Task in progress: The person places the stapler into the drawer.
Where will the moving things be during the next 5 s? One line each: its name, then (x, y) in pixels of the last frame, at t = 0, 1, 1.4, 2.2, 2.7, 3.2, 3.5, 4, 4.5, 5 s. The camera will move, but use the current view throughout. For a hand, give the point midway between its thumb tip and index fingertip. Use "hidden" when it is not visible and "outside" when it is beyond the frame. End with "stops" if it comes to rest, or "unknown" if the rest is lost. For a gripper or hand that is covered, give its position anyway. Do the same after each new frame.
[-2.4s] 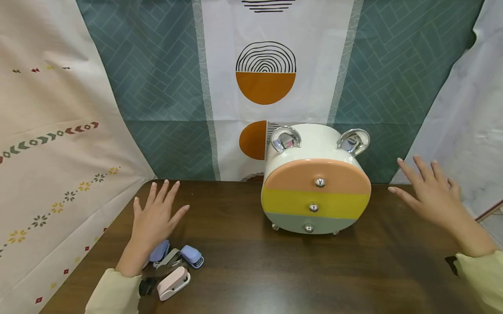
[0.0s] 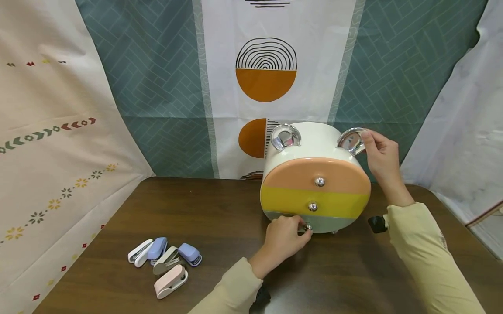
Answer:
green drawer with silver knob: (311, 223) (314, 223) (315, 223) (316, 225) (314, 236) (317, 235) (317, 243) (319, 249) (320, 254) (320, 255)
left hand: (305, 229) (305, 229) (305, 230) (306, 231) (304, 250) (309, 249) (311, 264) (314, 280) (317, 287) (292, 289)

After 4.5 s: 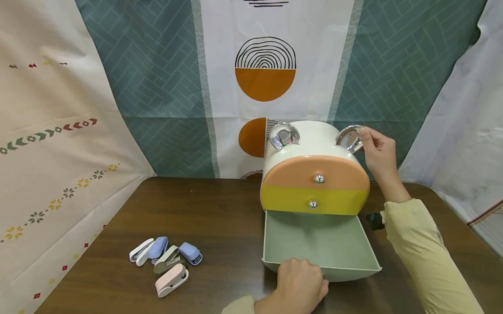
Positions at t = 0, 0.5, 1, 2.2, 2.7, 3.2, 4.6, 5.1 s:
pink stapler: (171, 280) (171, 280) hidden (173, 280) (192, 261) (233, 241) (306, 254) (310, 257)
left hand: (316, 286) (291, 288) (220, 260) (168, 283) (187, 264) (229, 243) (299, 256) (304, 259)

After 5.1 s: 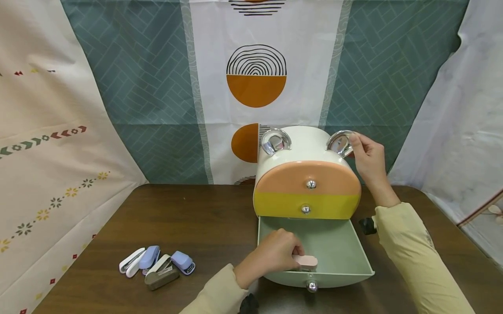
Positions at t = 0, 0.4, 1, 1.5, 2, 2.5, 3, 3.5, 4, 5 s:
pale green and gray stapler: (161, 272) (161, 272) (161, 272) (161, 272) (161, 272) (159, 274) (159, 272) (160, 272) (168, 258) (241, 237)
left hand: (298, 264) (298, 265) (272, 244) (222, 244) (176, 259) (165, 271) (160, 272) (160, 274) (171, 260) (241, 238)

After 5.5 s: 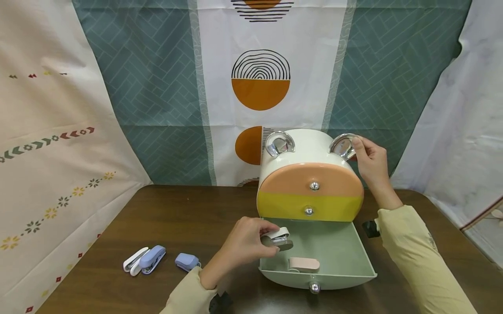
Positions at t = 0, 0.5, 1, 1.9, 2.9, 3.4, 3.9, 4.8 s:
pale green and gray stapler: (277, 240) (295, 246) (299, 246) (307, 257) stops
left hand: (275, 241) (292, 247) (295, 246) (304, 257) (296, 247) (258, 239) (214, 249) (185, 263)

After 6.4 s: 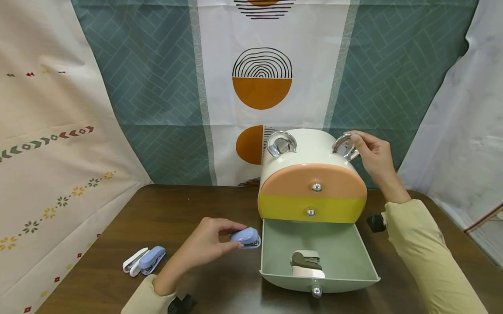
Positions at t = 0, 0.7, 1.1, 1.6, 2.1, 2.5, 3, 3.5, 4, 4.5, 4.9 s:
blue mini stapler: (246, 238) (285, 253) (291, 265) (293, 266) (299, 270) (297, 269) stops
left hand: (242, 239) (283, 255) (286, 267) (289, 269) (296, 272) (296, 272) (271, 251) (224, 240) (177, 246) (150, 259) (146, 261)

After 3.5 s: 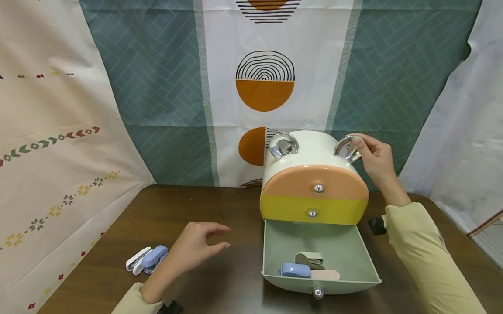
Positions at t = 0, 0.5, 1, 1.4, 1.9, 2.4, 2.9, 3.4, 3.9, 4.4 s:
blue mini stapler: (155, 258) (155, 258) (155, 258) (154, 258) (158, 257) (184, 243) (222, 234) (264, 236) (286, 247) (292, 255)
left hand: (227, 239) (180, 245) (153, 257) (149, 260) (154, 257) (178, 244) (215, 235) (256, 235) (280, 248) (286, 257)

